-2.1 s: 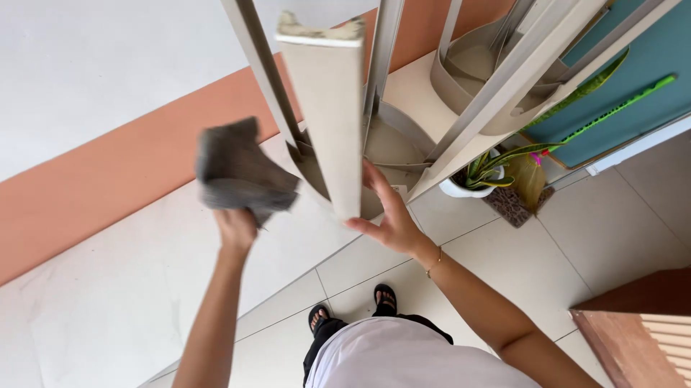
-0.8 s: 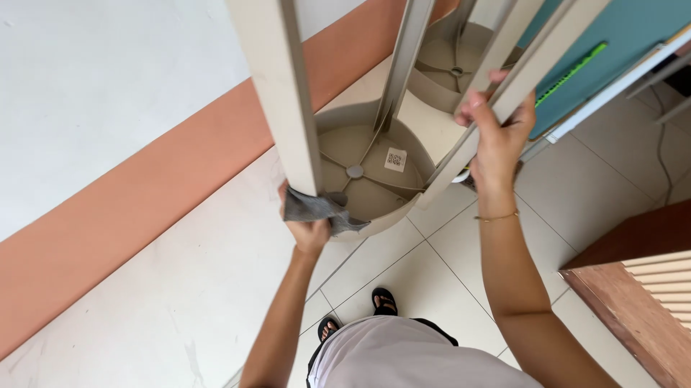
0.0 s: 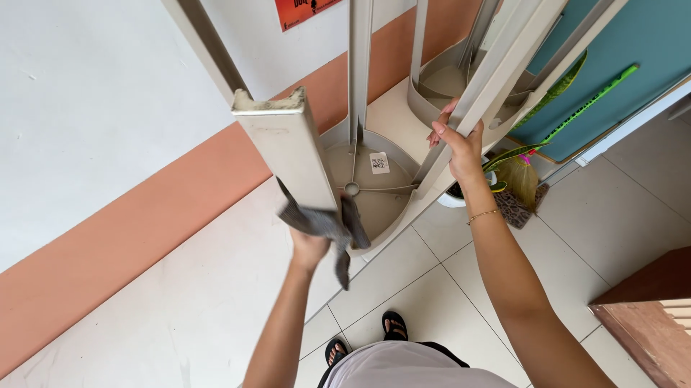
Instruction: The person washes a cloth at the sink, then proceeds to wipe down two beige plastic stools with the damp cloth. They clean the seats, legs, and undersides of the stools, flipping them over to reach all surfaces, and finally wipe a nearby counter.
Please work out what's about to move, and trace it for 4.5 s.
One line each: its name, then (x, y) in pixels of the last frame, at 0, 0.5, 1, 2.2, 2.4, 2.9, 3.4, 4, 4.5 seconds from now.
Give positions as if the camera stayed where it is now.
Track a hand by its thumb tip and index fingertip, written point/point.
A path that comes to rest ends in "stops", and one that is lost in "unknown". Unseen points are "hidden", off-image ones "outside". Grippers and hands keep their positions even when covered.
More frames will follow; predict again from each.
grey cloth: (324, 226) (259, 115) (336, 246) (287, 138) (284, 149) (262, 145) (310, 197) (334, 240) (297, 248)
beige plastic stool: (354, 175) (371, 174) (355, 180) (358, 179) (358, 177) (361, 172) (364, 174) (354, 179) (346, 179)
left hand: (332, 209)/(329, 192) (286, 125)/(280, 87) (339, 222)/(338, 205) (288, 124)/(259, 107) (242, 117)/(251, 98) (237, 146)/(244, 121) (312, 200)/(281, 181) (341, 229)/(317, 225) (262, 252)/(286, 220)
right hand: (437, 123)/(447, 110) (437, 127)/(446, 113) (437, 130)/(446, 114) (427, 142)/(435, 127) (426, 143)/(434, 129) (421, 146)/(431, 129) (419, 148)/(428, 131) (421, 144)/(429, 129) (420, 153)/(452, 131)

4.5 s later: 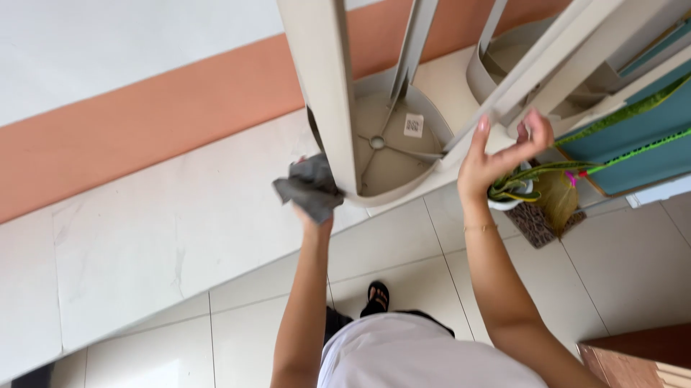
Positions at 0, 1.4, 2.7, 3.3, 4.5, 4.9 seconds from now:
grey cloth: (310, 188) (281, 92) (305, 128) (318, 160) (168, 63) (249, 160)
left hand: (276, 179)/(308, 158) (262, 44)/(303, 52) (320, 117)/(307, 106) (326, 161)/(324, 152) (93, 70)/(121, 7) (221, 104)/(247, 103)
right hand: (461, 124)/(504, 109) (447, 177)/(443, 174) (458, 173)/(454, 166) (444, 167)/(448, 154) (396, 166)/(434, 114) (291, 202)/(296, 176)

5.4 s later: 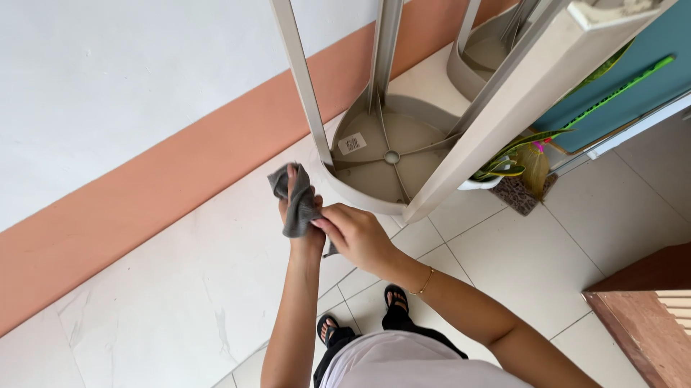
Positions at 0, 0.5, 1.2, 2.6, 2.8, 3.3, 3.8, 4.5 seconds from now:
grey cloth: (298, 202) (345, 195) (322, 205) (289, 55) (312, 158) (297, 104) (359, 194) (300, 159)
beige plastic stool: (391, 149) (391, 149) (391, 149) (403, 155) (401, 155) (390, 156) (389, 154) (396, 173)
left hand: (289, 177)/(298, 185) (307, 212)/(311, 195) (289, 207)/(297, 211) (308, 80)/(315, 68) (330, 166)/(333, 161) (307, 114)/(310, 82) (366, 188)/(356, 169) (316, 154)/(303, 153)
right hand: (313, 232)/(321, 211) (364, 163)/(363, 174) (334, 181)/(341, 184) (391, 219)/(391, 213) (391, 219)/(393, 213) (408, 223)/(412, 217) (423, 205)/(405, 182) (445, 219)/(442, 209)

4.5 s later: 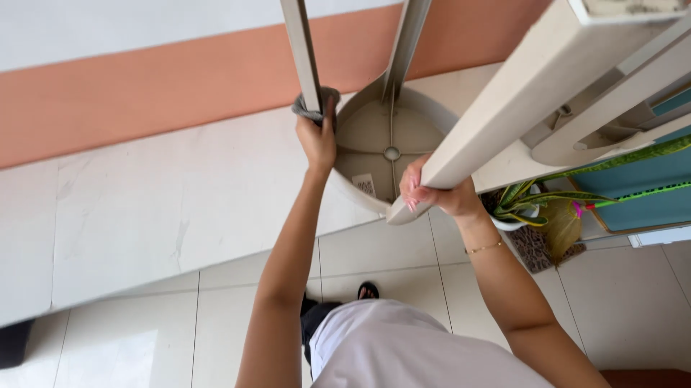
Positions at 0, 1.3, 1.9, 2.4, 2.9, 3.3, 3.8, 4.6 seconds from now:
grey cloth: (315, 106) (238, 29) (295, 201) (349, 229) (308, 167) (330, 142) (343, 231) (323, 150)
beige plastic stool: (392, 145) (392, 153) (372, 174) (379, 172) (397, 171) (405, 179) (417, 172) (398, 177)
left hand: (331, 106)/(321, 102) (198, 59)/(181, 25) (343, 210)/(337, 201) (374, 235)/(365, 227) (297, 160)/(320, 150) (325, 148)/(330, 136) (339, 241)/(348, 237) (315, 129)/(348, 132)
right hand: (413, 200)/(415, 190) (422, 192)/(425, 192) (468, 220)/(459, 212) (457, 215)/(453, 206) (498, 226)/(486, 219) (506, 232)/(496, 219) (520, 174)/(536, 169) (387, 242)/(395, 238)

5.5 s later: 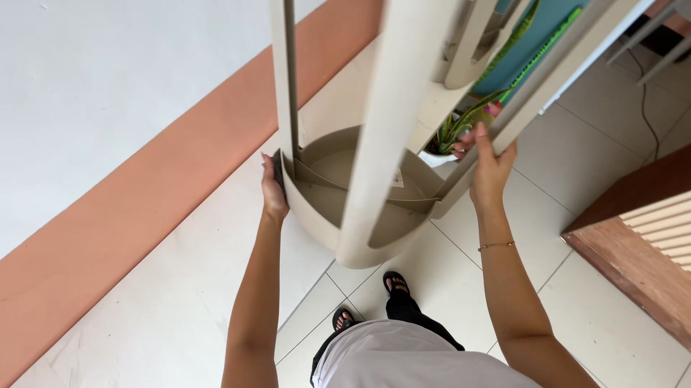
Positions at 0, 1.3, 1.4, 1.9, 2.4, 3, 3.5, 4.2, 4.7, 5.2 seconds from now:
grey cloth: (279, 170) (329, 182) (336, 183) (375, 180) (285, 202) (280, 183) (304, 261) (299, 150) (295, 188) (303, 201)
beige plastic stool: (367, 183) (350, 149) (347, 143) (352, 160) (346, 162) (348, 167) (339, 155) (348, 168) (347, 172) (353, 174)
left hand: (261, 153)/(290, 142) (350, 214)/(352, 199) (356, 210)/(358, 190) (339, 216)/(350, 197) (261, 201)/(273, 193) (281, 176)/(299, 174) (281, 267)/(291, 253) (304, 207)/(290, 202) (285, 195)/(269, 192) (286, 195)/(271, 194)
right hand: (477, 124)/(485, 107) (465, 88)/(467, 78) (465, 88)/(466, 79) (460, 96)/(476, 83) (400, 203)/(415, 198) (436, 174)/(449, 167) (421, 190)/(415, 173) (311, 170)/(305, 157) (312, 204)/(303, 197) (323, 197)/(312, 198)

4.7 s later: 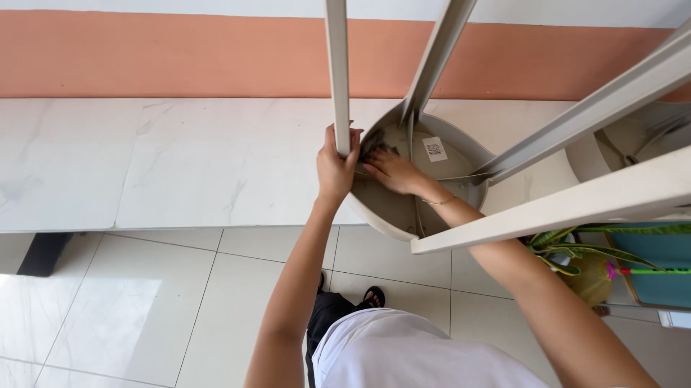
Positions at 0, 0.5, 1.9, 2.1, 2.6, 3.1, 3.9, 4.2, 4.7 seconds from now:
grey cloth: (373, 148) (367, 161) (378, 189) (377, 183) (448, 190) hidden hidden (433, 153) (462, 160)
left hand: (356, 138)/(348, 124) (357, 139)/(349, 128) (351, 136)/(347, 126) (350, 136)/(345, 125) (345, 137)/(345, 125) (343, 138)/(342, 124) (342, 136)/(340, 123) (342, 136)/(342, 123) (344, 142)/(342, 128)
right hand: (371, 170)/(371, 160) (383, 172)/(375, 164) (381, 199)/(377, 189) (388, 198)/(380, 191) (440, 196)/(445, 183) (439, 202)/(435, 200) (428, 213)/(423, 202) (435, 177)/(435, 158) (435, 156)/(435, 156)

